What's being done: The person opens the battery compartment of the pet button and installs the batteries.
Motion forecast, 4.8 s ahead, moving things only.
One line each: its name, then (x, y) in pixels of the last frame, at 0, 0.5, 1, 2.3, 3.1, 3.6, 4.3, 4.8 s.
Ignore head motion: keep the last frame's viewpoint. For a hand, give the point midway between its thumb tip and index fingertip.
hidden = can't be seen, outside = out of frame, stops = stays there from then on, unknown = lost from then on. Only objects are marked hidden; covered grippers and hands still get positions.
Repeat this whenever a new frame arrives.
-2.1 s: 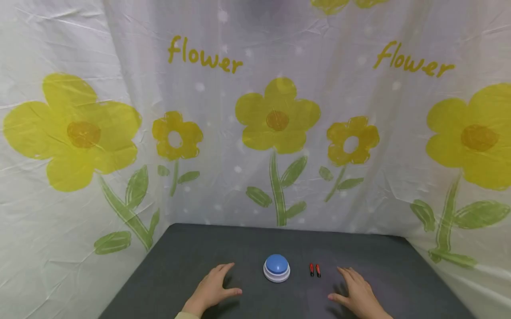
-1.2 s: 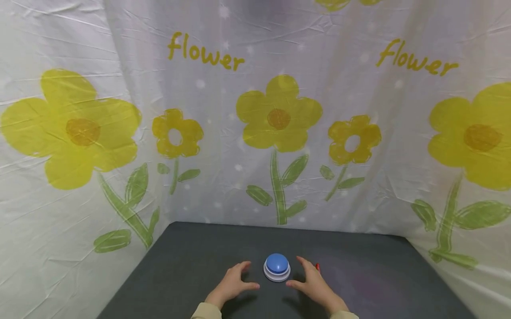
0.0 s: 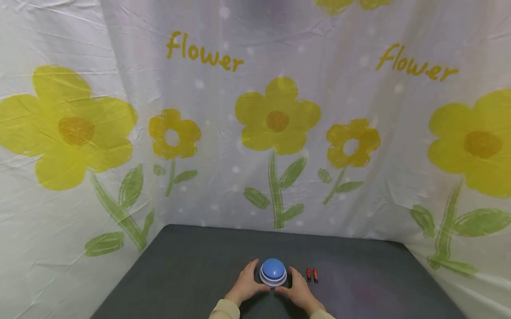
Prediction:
blue and white pet button: (273, 272) (273, 272) (273, 273) (268, 263) (270, 264) (271, 266) (271, 277) (269, 287)
white battery cover: hidden hidden hidden hidden (269, 271) (270, 272) (270, 283) (268, 292)
left hand: (260, 273) (261, 275) (261, 276) (256, 264) (258, 265) (259, 265) (261, 277) (259, 286)
right hand: (278, 276) (276, 277) (275, 278) (273, 267) (276, 262) (277, 259) (273, 277) (270, 288)

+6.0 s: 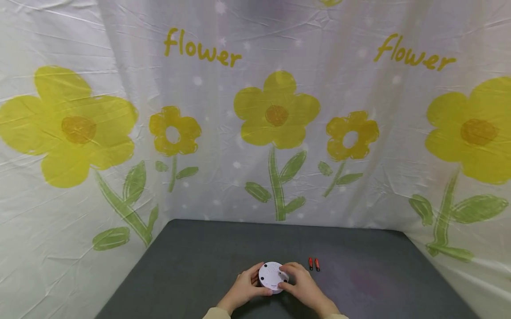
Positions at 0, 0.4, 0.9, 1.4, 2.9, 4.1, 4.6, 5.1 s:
white battery cover: (273, 282) (271, 282) (271, 282) (271, 280) (272, 280) (282, 279) (315, 283) (342, 283)
right hand: (273, 276) (271, 283) (271, 284) (273, 284) (271, 283) (278, 282) (310, 285) (339, 285)

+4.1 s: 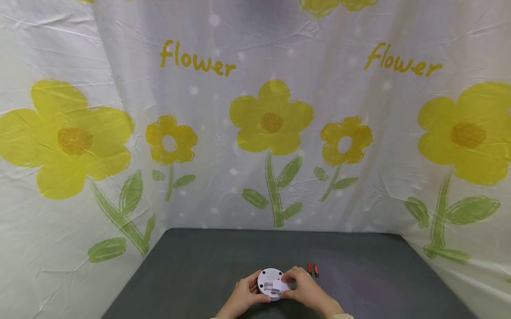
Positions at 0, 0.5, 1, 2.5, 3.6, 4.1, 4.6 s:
white battery cover: (280, 285) (314, 289) (341, 288) hidden (357, 287) stops
right hand: (276, 288) (309, 291) (339, 291) unknown

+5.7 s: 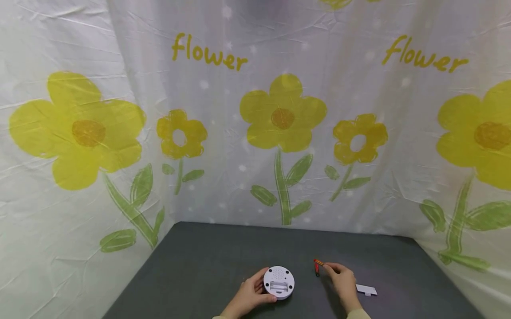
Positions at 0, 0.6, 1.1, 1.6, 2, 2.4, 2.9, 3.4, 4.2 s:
red and black battery: (321, 263) (291, 275) (285, 283) (279, 284) stops
right hand: (320, 264) (292, 271) (285, 278) (281, 280) (282, 277) (285, 275) (283, 279) stops

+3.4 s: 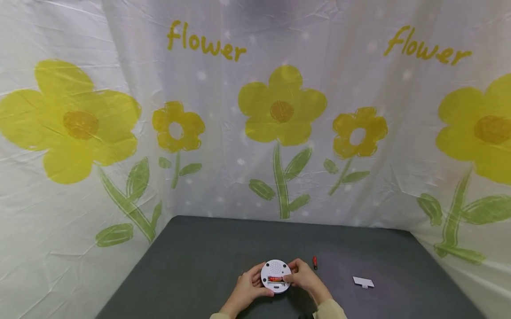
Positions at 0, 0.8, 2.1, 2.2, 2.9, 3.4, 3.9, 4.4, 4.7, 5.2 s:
red and black battery: (315, 262) (315, 262) (315, 262) (315, 262) (317, 263) (314, 262) (300, 259) (288, 263) (285, 269) (278, 276)
right hand: (282, 274) (281, 274) (310, 266) (310, 267) (312, 267) (312, 262) (297, 254) (287, 256) (282, 261) (272, 272)

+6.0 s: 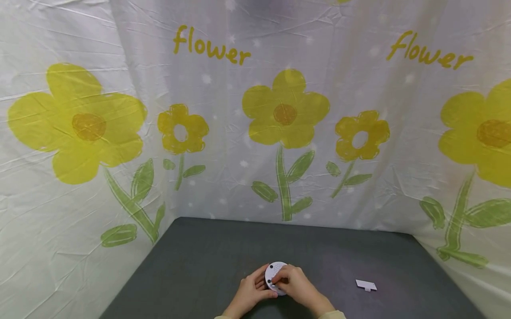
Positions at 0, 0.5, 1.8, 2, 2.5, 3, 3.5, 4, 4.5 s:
right hand: (268, 283) (271, 277) (274, 273) (275, 273) (275, 273) (284, 269) (309, 270) (338, 272) (355, 278)

